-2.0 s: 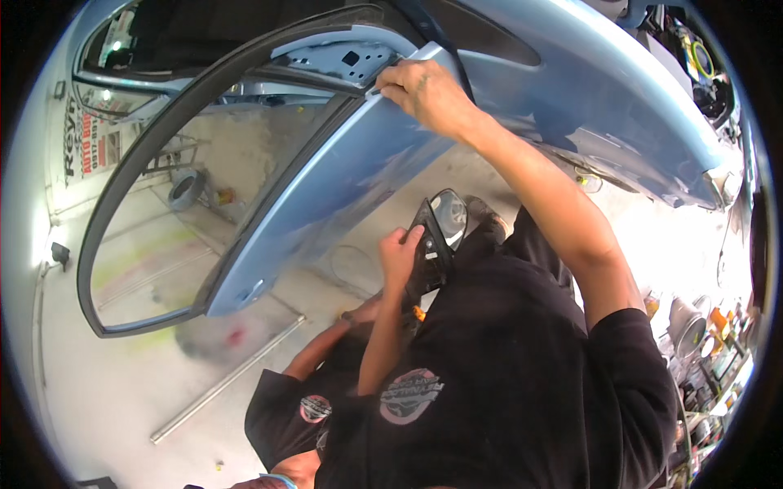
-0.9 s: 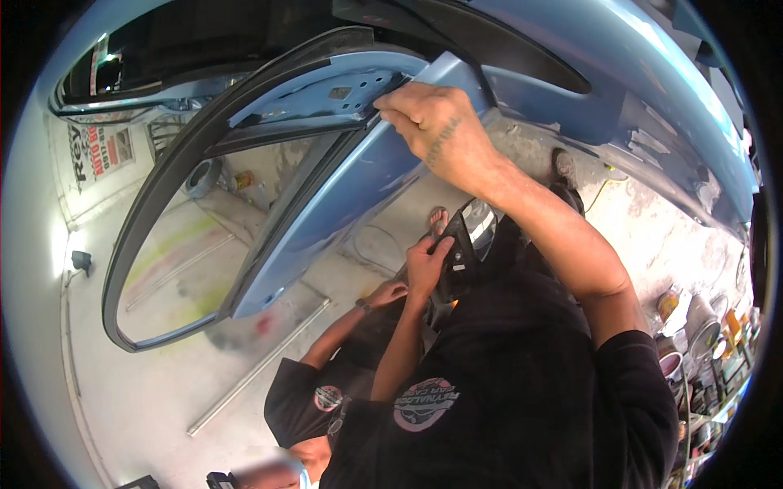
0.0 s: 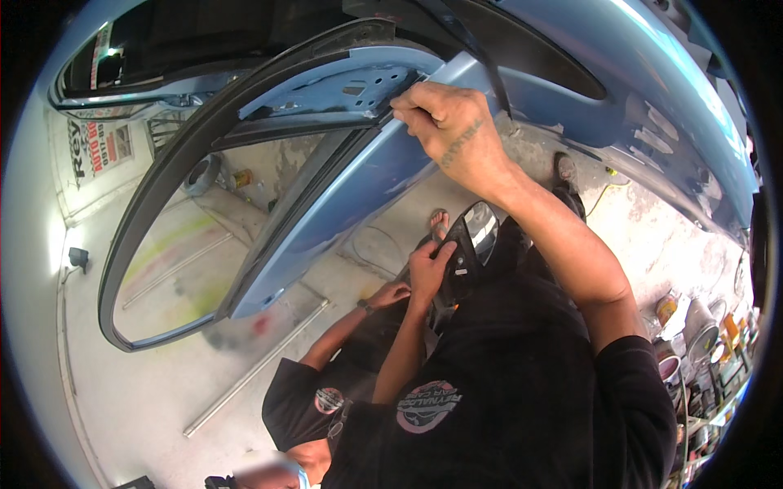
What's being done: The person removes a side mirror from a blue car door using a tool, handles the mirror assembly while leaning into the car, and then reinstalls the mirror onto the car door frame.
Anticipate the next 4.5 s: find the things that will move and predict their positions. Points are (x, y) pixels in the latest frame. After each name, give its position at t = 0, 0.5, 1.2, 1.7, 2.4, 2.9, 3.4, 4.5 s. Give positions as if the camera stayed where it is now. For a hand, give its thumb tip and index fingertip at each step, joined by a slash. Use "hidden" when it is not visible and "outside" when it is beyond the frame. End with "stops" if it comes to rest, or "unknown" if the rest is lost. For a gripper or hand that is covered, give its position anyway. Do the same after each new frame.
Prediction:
right hand: (406, 113)/(402, 105) (405, 110)/(404, 106) (405, 109)/(403, 101) (409, 108)/(406, 104) (419, 125)/(408, 110) (420, 129)/(405, 111) (427, 141)/(403, 117) (401, 120)/(401, 112)

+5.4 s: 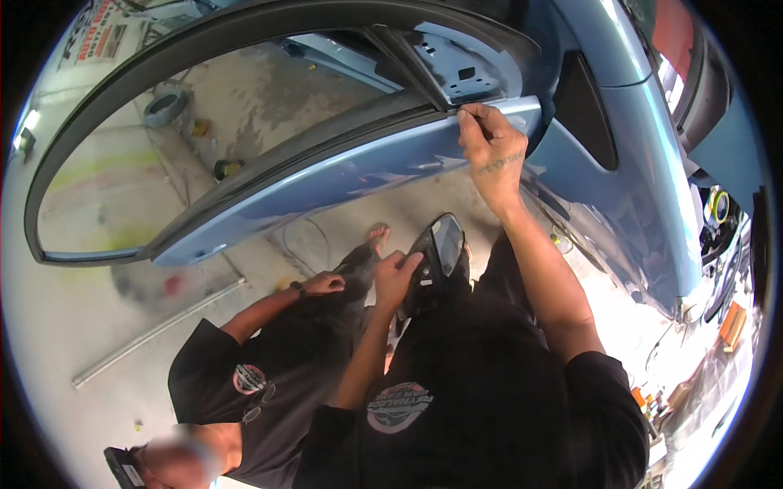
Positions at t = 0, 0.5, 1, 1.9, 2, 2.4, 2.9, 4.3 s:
blue and black side mirror assembly: (437, 257) (440, 255) (444, 257) (443, 249) (446, 249) (450, 251) (444, 250) (415, 281)
left hand: (418, 255)/(405, 271) (422, 255)/(410, 271) (423, 256)/(414, 271) (424, 249)/(415, 264) (427, 249)/(418, 263) (431, 249)/(423, 263) (424, 250)/(412, 268) (371, 301)/(377, 315)
right hand: (465, 117)/(465, 114) (447, 129)/(445, 111) (470, 117)/(471, 110) (430, 166)/(413, 118) (434, 156)/(420, 119) (462, 111)/(466, 108) (484, 107)/(488, 104) (491, 112)/(490, 100)

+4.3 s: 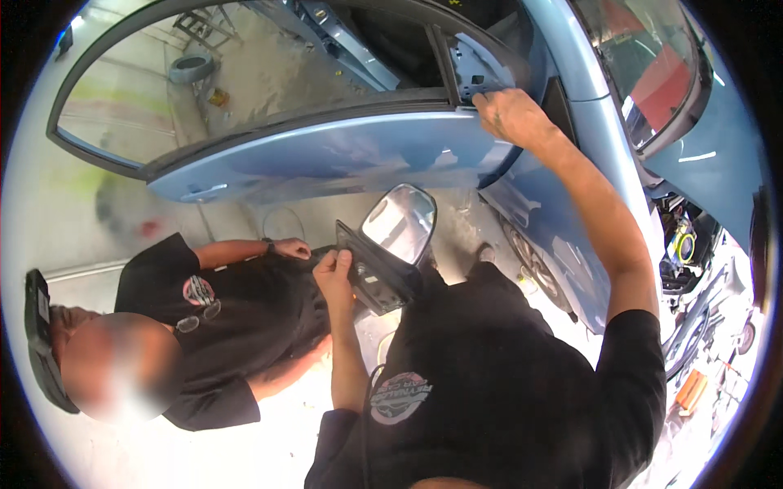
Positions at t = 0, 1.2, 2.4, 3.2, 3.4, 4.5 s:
blue and black side mirror assembly: (389, 244) (495, 144) (531, 128) (522, 100) (524, 109) (467, 117)
left hand: (344, 250)/(345, 269) (425, 99)/(442, 126) (452, 137)/(452, 99) (449, 110)/(452, 82) (446, 105)/(449, 80) (457, 102)/(465, 103)
right hand: (486, 115)/(488, 105) (586, 124)/(551, 103) (589, 176)/(585, 165) (575, 128)/(571, 124) (579, 146)/(573, 140) (443, 148)/(496, 117)

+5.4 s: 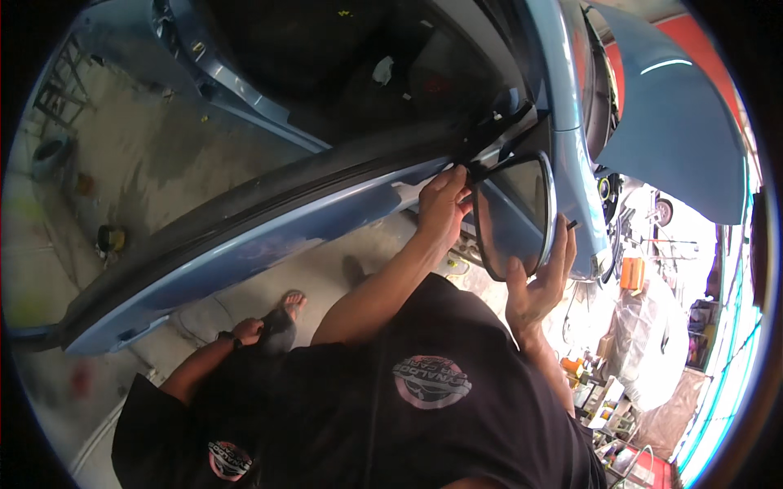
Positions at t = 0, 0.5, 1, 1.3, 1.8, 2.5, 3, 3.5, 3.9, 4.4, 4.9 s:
blue and black side mirror assembly: (509, 200) (512, 210) (504, 257) (471, 254) (491, 255) (553, 257) (537, 268) (529, 269) (528, 275) (537, 283) (533, 280)
left hand: (461, 170)/(469, 171) (466, 178)/(467, 177) (463, 198)/(479, 196) (459, 194)/(481, 186) (489, 209)/(486, 184) (548, 245)/(551, 209) (536, 250)/(537, 216) (524, 255)/(529, 221) (519, 262)/(525, 231) (525, 267)/(532, 239) (516, 270)/(526, 241)
right hand: (509, 257)/(564, 220) (520, 269)/(568, 231) (530, 341)/(565, 285) (616, 218)/(616, 208) (587, 143)/(589, 132) (614, 247)/(610, 237) (577, 237)/(576, 229) (569, 236)/(564, 227) (558, 240)/(555, 236) (562, 245)/(557, 235) (552, 261)/(545, 254)

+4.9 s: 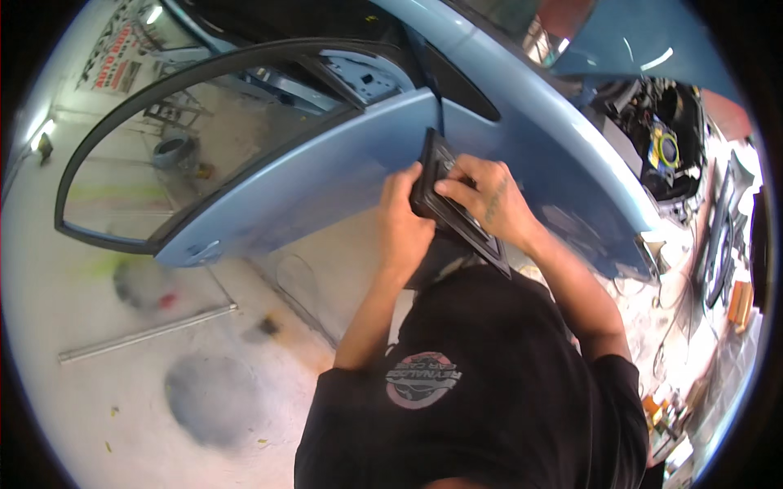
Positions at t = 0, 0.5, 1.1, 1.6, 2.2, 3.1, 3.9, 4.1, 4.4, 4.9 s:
blue and black side mirror assembly: (455, 218) (451, 221) (447, 214) (440, 225) (421, 211) (422, 214) (419, 222) (426, 230) (423, 231) (415, 226)
small black socket tool: hidden hidden hidden hidden hidden (484, 221) (499, 203) (495, 206) (486, 213) (483, 233)
left hand: (428, 203)/(417, 166) (428, 206)/(418, 169) (424, 212)/(414, 175) (418, 213)/(406, 179) (399, 205)/(372, 173) (406, 210)/(374, 177) (399, 232)/(359, 207) (405, 238)/(371, 214) (403, 242)/(374, 216) (390, 229)/(359, 202)
right hand: (452, 186)/(452, 181) (447, 185)/(450, 182) (443, 193)/(449, 189) (437, 198)/(441, 197) (471, 211)/(476, 213) (467, 231)/(470, 221) (472, 202)/(476, 197) (470, 205)/(474, 201) (469, 210)/(471, 204) (472, 209)/(470, 206)

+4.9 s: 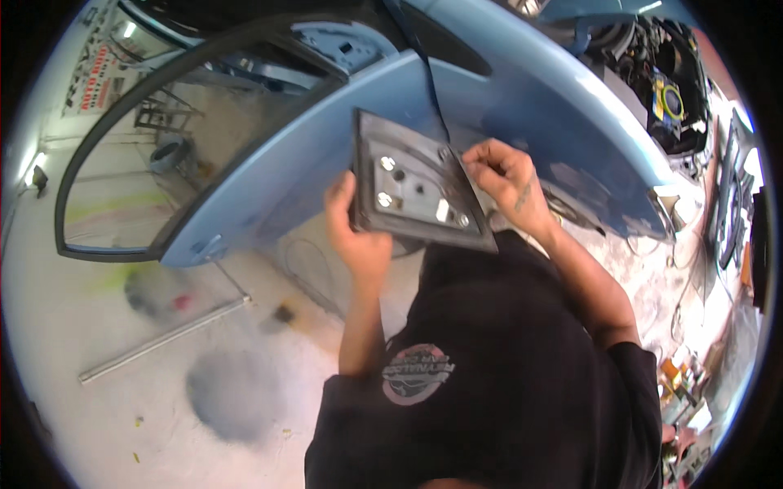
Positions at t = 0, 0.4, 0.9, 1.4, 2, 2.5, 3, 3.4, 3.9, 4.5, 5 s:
blue and black side mirror assembly: (414, 193) (411, 190) (411, 190) (415, 189) (415, 189) (411, 189) (413, 191) (417, 184) (414, 196) (380, 222) (388, 238)
small black socket tool: (487, 194) (486, 211) (484, 210) (488, 208) (477, 214) (477, 213) (480, 212) (479, 210) (469, 178) (453, 137) (473, 173)
left hand: (388, 200)/(350, 175) (391, 199)/(356, 172) (390, 201)/(358, 175) (392, 198)/(363, 170) (394, 197)/(362, 171) (394, 199)/(359, 173) (389, 200)/(361, 176) (399, 197)/(370, 172) (383, 194)/(346, 169) (374, 182)/(394, 174) (377, 189)/(400, 182)
right hand: (473, 169)/(471, 167) (463, 220)/(469, 212) (466, 219)/(471, 209) (472, 215)/(474, 206) (464, 219)/(468, 208) (462, 217)/(465, 208) (469, 220)/(470, 209) (471, 217)/(470, 206) (485, 169)/(480, 170) (424, 144)/(418, 130) (449, 180)/(437, 162)

